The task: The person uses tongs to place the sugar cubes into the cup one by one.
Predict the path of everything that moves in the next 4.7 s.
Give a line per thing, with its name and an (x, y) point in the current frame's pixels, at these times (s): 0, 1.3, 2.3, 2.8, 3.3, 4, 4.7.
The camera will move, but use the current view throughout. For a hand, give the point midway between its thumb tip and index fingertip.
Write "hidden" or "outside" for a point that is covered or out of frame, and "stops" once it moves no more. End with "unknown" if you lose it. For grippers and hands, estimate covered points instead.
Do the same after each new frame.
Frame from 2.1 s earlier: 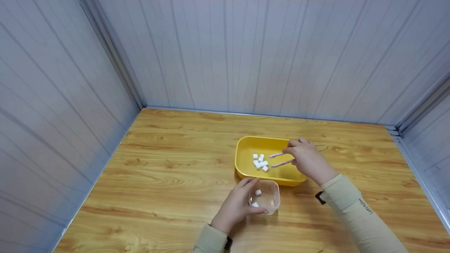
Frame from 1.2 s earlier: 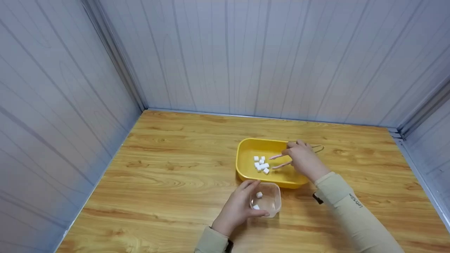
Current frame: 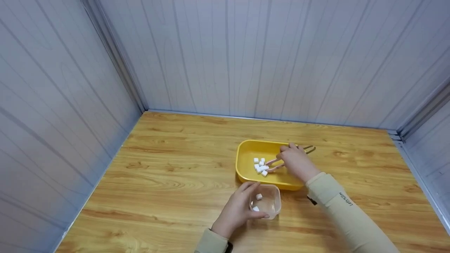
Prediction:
pink-tipped tongs: (284, 160) (285, 162) (293, 164) (299, 165) (299, 166) (292, 183) (284, 195)
white sugar cube: (266, 167) (267, 169) (275, 170) (279, 170) (277, 171) (269, 192) (263, 205)
right hand: (280, 161) (279, 162) (288, 165) (293, 166) (293, 167) (285, 186) (278, 197)

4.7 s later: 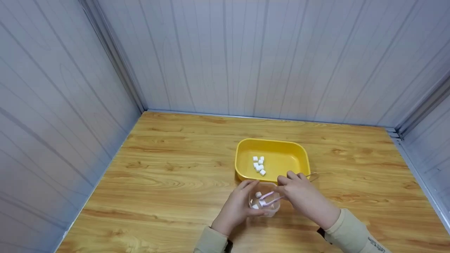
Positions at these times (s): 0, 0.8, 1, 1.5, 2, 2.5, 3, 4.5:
pink-tipped tongs: (283, 193) (282, 192) (285, 190) (288, 186) (292, 177) (294, 169) (291, 162) (282, 151)
right hand: (277, 195) (276, 194) (278, 192) (279, 188) (283, 178) (285, 171) (283, 163) (275, 153)

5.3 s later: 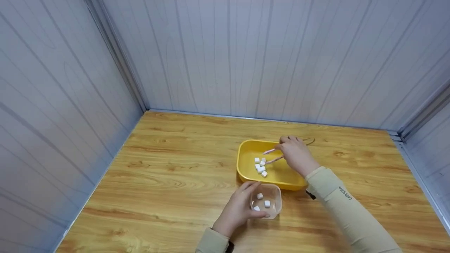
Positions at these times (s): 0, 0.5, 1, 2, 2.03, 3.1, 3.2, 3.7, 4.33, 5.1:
pink-tipped tongs: (284, 151) (282, 152) (280, 153) (281, 155) (280, 155) (283, 156) (283, 157) (287, 156) (291, 156) (294, 160)
white sugar cube: (264, 160) (264, 160) (264, 160) (267, 164) (267, 164) (269, 165) (270, 165) (272, 164) (274, 163) (274, 167)
right hand: (277, 151) (275, 150) (274, 152) (275, 154) (275, 154) (278, 156) (279, 157) (282, 156) (286, 158) (288, 162)

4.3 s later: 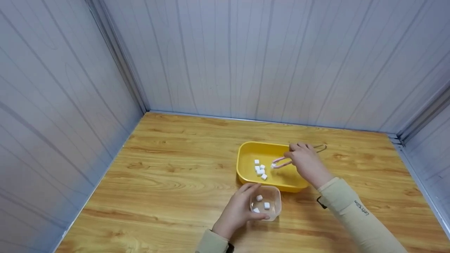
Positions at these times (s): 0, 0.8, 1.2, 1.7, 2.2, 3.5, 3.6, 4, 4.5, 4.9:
pink-tipped tongs: (291, 158) (294, 162) (294, 167) (288, 179) (285, 190) (284, 192) (284, 191) (287, 191) (291, 180) (294, 171)
white sugar cube: (274, 165) (274, 169) (273, 175) (267, 186) (266, 197) (257, 205) stops
right hand: (286, 160) (288, 164) (289, 169) (284, 180) (281, 190) (279, 195) (279, 194) (281, 193) (287, 181) (289, 172)

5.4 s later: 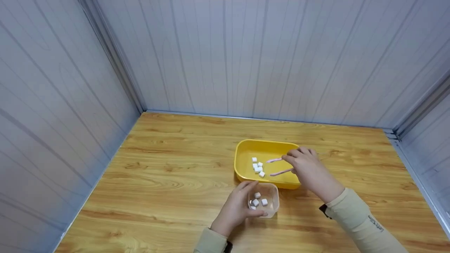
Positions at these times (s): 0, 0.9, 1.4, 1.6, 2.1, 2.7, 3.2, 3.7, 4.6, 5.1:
pink-tipped tongs: (289, 164) (286, 164) (282, 166) (280, 167) (278, 169) (278, 168) (279, 169) (280, 168) (283, 169) (290, 168)
white sugar cube: (262, 174) (262, 174) (262, 174) (262, 174) (262, 174) (262, 174) (262, 174) (263, 176) (267, 176) (272, 174)
right hand: (285, 165) (280, 166) (277, 167) (276, 168) (273, 169) (271, 168) (273, 168) (273, 170) (278, 170) (283, 169)

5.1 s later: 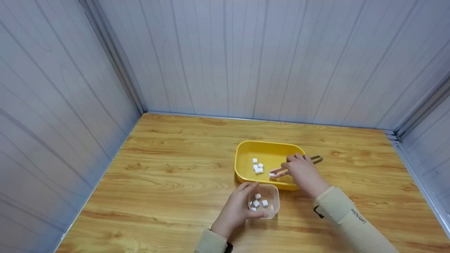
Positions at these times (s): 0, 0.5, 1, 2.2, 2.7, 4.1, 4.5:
pink-tipped tongs: (290, 169) (293, 166) (296, 164) (288, 181) (283, 190) stops
white sugar cube: (272, 175) (274, 173) (275, 169) (265, 189) (263, 198) (262, 210) (262, 210)
right hand: (283, 170) (286, 168) (288, 165) (281, 183) (278, 193) (275, 194) (275, 195)

